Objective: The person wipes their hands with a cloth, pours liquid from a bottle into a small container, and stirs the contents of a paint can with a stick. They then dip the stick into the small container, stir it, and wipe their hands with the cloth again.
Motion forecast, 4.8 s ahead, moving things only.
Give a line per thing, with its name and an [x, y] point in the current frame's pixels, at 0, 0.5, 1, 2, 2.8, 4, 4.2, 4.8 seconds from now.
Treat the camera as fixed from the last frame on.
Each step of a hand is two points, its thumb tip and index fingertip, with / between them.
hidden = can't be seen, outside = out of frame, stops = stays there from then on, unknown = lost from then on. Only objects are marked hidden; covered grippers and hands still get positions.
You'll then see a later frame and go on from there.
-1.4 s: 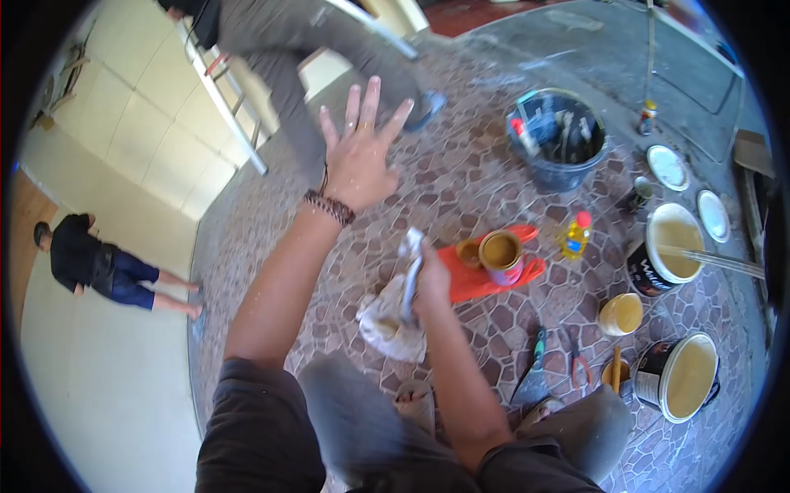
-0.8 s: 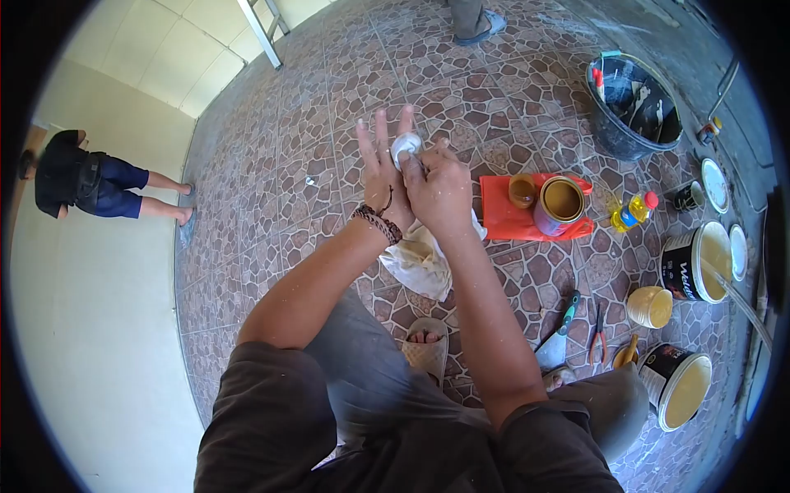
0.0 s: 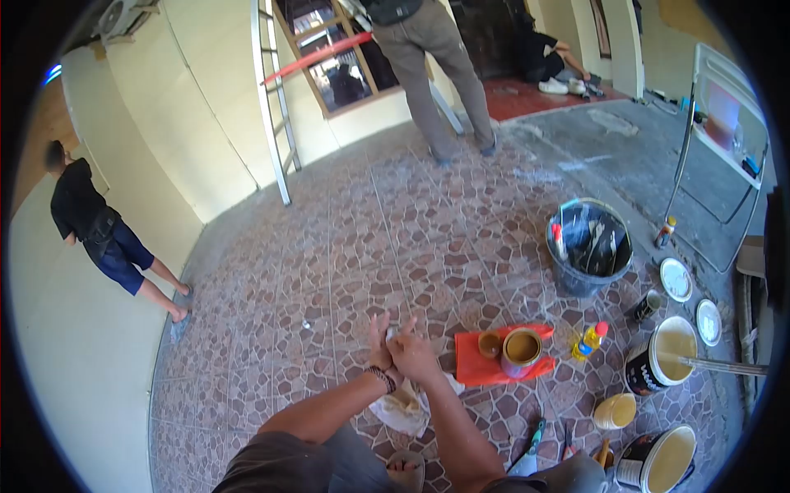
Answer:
white stained cloth: [402, 407] [403, 401] [400, 370] [387, 370] [361, 338] [363, 326] [381, 323] [371, 360]
left hand: [407, 354]/[408, 331] [404, 314]/[429, 327] [384, 315]/[385, 316] [396, 323]/[364, 275] [379, 337]/[366, 295] [333, 315]/[365, 315] [363, 328]/[384, 331] [347, 314]/[352, 319]
right hand: [390, 344]/[392, 346] [431, 311]/[410, 314] [511, 250]/[468, 228] [400, 331]/[393, 324] [361, 328]/[361, 318] [354, 331]/[360, 333] [384, 319]/[383, 324] [387, 332]/[379, 328]

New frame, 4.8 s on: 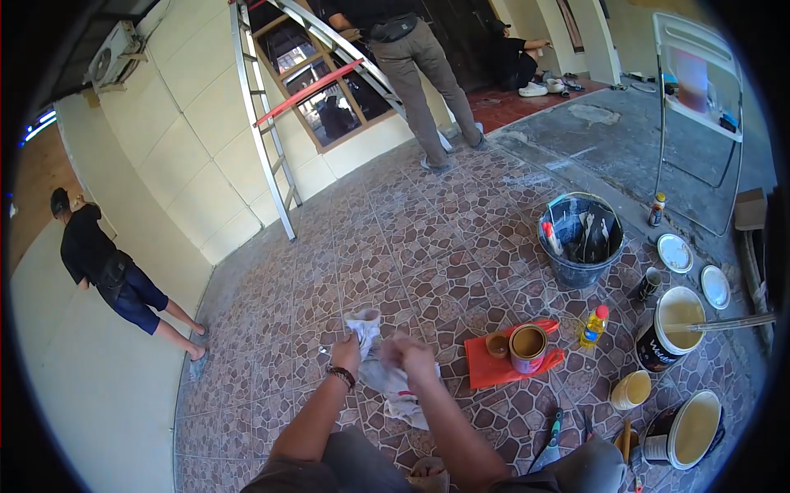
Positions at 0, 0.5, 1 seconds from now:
white stained cloth: [384, 370] [391, 357] [388, 391]
left hand: [357, 329]/[363, 334] [364, 331]/[380, 338] [369, 344]/[369, 348]
right hand: [393, 338]/[387, 337] [390, 358]/[390, 361] [381, 371]/[376, 355]

